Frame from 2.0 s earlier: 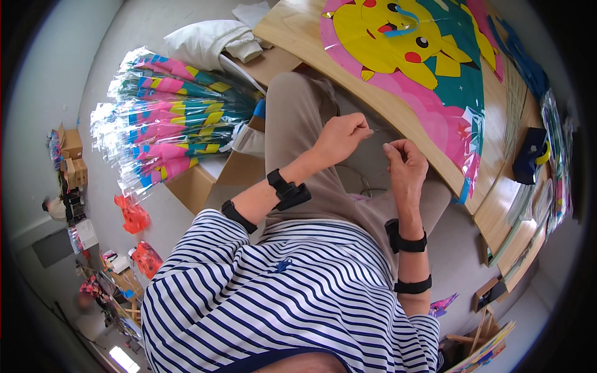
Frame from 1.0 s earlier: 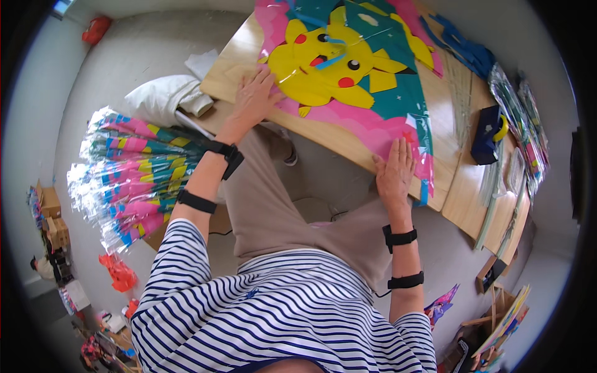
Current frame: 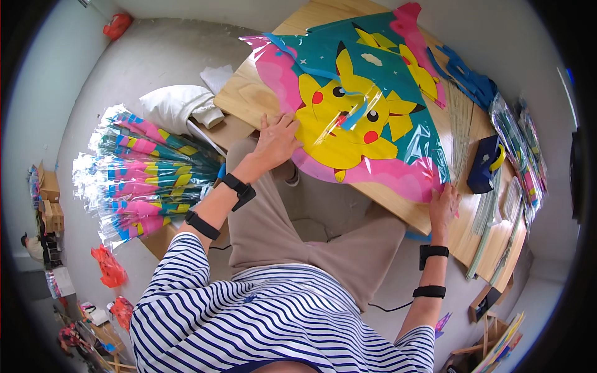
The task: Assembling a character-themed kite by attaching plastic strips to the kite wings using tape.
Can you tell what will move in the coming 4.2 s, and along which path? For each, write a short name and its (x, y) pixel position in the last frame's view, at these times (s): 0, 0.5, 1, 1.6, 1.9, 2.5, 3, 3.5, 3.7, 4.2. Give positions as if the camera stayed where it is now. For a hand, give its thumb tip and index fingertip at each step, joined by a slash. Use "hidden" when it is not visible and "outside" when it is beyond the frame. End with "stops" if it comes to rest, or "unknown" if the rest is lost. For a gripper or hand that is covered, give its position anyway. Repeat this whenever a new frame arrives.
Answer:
Pikachu print plastic kite: (354, 103) (360, 108) (367, 117) (410, 126) (401, 127) (404, 133) stops
blue plastic strip: (326, 76) (343, 90) (317, 100) (382, 146) (368, 184) (289, 187) (309, 219) (296, 217) (290, 219) (302, 188)
left hand: (298, 141)/(297, 123) (327, 95)/(338, 81) (296, 101)/(302, 95) (379, 189)/(387, 187) (353, 216)/(356, 214) (315, 185)/(319, 179) (315, 222)/(314, 219) (304, 193)/(314, 176) (304, 187)/(310, 175) (303, 166)/(310, 154)
right hand: (436, 191)/(447, 184) (443, 190)/(447, 187) (469, 190)/(471, 190) (491, 154)/(494, 156) (429, 159)/(435, 158) (338, 185)/(332, 193) (345, 170)/(330, 172) (321, 198)/(310, 211) (310, 205)/(302, 218) (310, 179)/(299, 185)

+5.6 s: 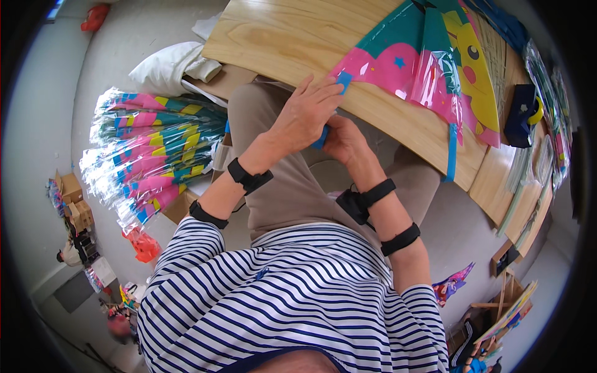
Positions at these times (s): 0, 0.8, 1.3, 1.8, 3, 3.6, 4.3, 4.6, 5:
blue plastic strip: (326, 126) (325, 132) (330, 123) (328, 111) (322, 140) (335, 150) (319, 140) (326, 137) (327, 130)
left hand: (327, 108)/(339, 95) (328, 107)/(345, 92) (330, 107)/(342, 90) (331, 120)/(323, 110) (316, 125)/(320, 117) (314, 134)/(323, 115) (307, 116)/(305, 122) (311, 113)/(312, 117) (326, 117)/(323, 103)
right hand: (324, 112)/(314, 112) (324, 113)/(314, 109) (323, 116)/(315, 116) (332, 127)/(335, 118) (334, 145)/(329, 144) (349, 139)/(334, 153) (329, 154)/(321, 166) (333, 151)/(325, 164) (332, 149)/(328, 152)

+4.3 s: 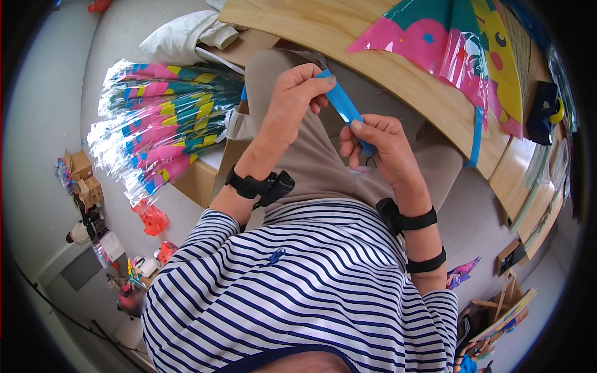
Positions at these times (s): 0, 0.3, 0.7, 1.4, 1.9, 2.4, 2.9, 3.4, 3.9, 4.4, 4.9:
blue plastic strip: (345, 107) (352, 105) (353, 98) (361, 94) (356, 99) (349, 103) (356, 107) (358, 114) (342, 120) (365, 75) (364, 76)
left hand: (333, 81)/(330, 87) (338, 77)/(339, 82) (353, 84)/(349, 70) (358, 82)/(374, 65) (356, 80)/(372, 65) (355, 76)/(370, 65) (356, 82)/(371, 65) (357, 81)/(373, 64) (355, 85)/(372, 66) (353, 84)/(372, 69) (351, 82)/(370, 69)
right hand: (355, 123)/(345, 135) (359, 120)/(349, 133) (357, 118)/(352, 122) (357, 95)/(356, 92) (353, 95)/(350, 91) (340, 106)/(335, 108) (346, 126)/(341, 128) (355, 140)/(344, 139) (367, 138)/(369, 127) (382, 80)/(389, 54) (377, 76)/(384, 51)

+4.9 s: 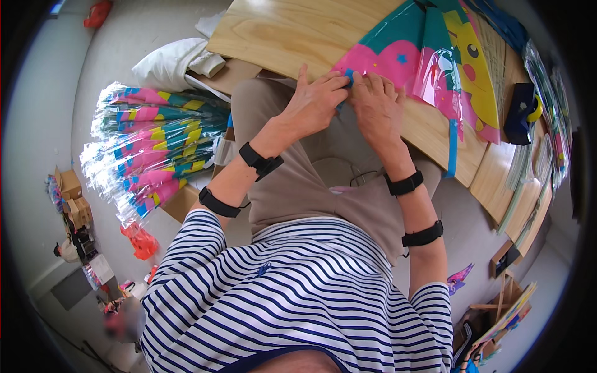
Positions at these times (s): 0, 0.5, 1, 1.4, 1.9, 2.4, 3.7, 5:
blue plastic strip: (341, 101) (341, 100) (340, 101) (339, 101) (348, 77) (346, 84) (335, 86) (335, 86)
left hand: (330, 107)/(347, 94) (331, 109)/(345, 95) (330, 109)/(344, 92) (330, 110)/(343, 93) (332, 110)/(345, 93) (334, 112)/(345, 89) (324, 113)/(335, 88) (323, 112)/(334, 87)
right hand: (354, 100)/(360, 75) (353, 100)/(359, 75) (354, 102)/(362, 74) (354, 100)/(357, 76) (355, 99)/(356, 77) (367, 96)/(374, 73) (527, 128)/(525, 129) (515, 137)/(513, 135)

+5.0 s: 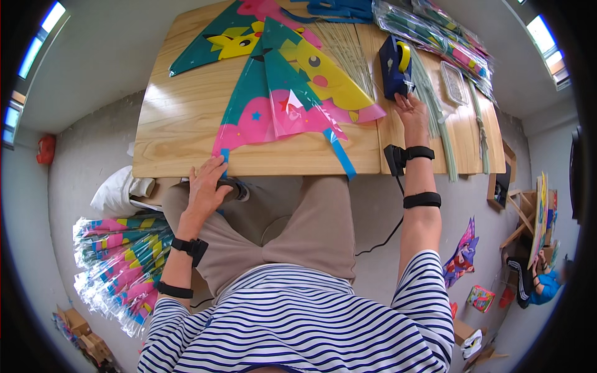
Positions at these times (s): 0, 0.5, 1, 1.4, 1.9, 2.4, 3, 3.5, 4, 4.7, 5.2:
blue plastic strip: (225, 166) (225, 166) (235, 162) (228, 156) (237, 152) stops
left hand: (227, 190)/(225, 167) (226, 190)/(224, 168) (230, 187)/(226, 166) (233, 188)/(229, 166) (239, 186)/(234, 163) unknown
right hand: (408, 93)/(406, 92) (404, 91)/(405, 91) (415, 96)/(414, 95) (378, 84)/(378, 84) (241, 135)/(240, 131) (240, 136)/(240, 136) (239, 137)/(239, 138) (241, 139)/(239, 137) (239, 137)/(239, 136) (241, 135)/(241, 131) (237, 138)/(241, 130)

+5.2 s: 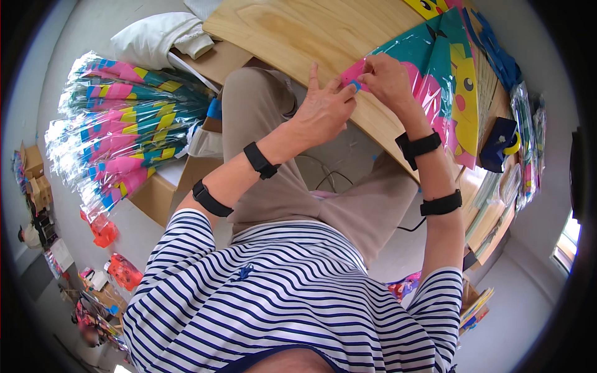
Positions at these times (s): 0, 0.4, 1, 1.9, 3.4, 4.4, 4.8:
Pikachu print plastic kite: (433, 75) (434, 75) (433, 74) (391, 66) (422, 77) (422, 61) (427, 63)
blue plastic strip: (354, 85) (357, 85) (357, 86) (334, 42) stops
left hand: (339, 123)/(352, 98) (339, 121)/(352, 96) (338, 120)/(351, 97) (284, 32)/(283, 17) (323, 33)/(331, 16) (348, 61)/(355, 35) (351, 126)/(364, 111)
right hand: (363, 76)/(371, 72) (366, 79)/(373, 76) (362, 77)/(369, 75) (435, 134)/(442, 131) (483, 147)/(488, 148) (447, 121)/(456, 120) (471, 218)/(469, 220)

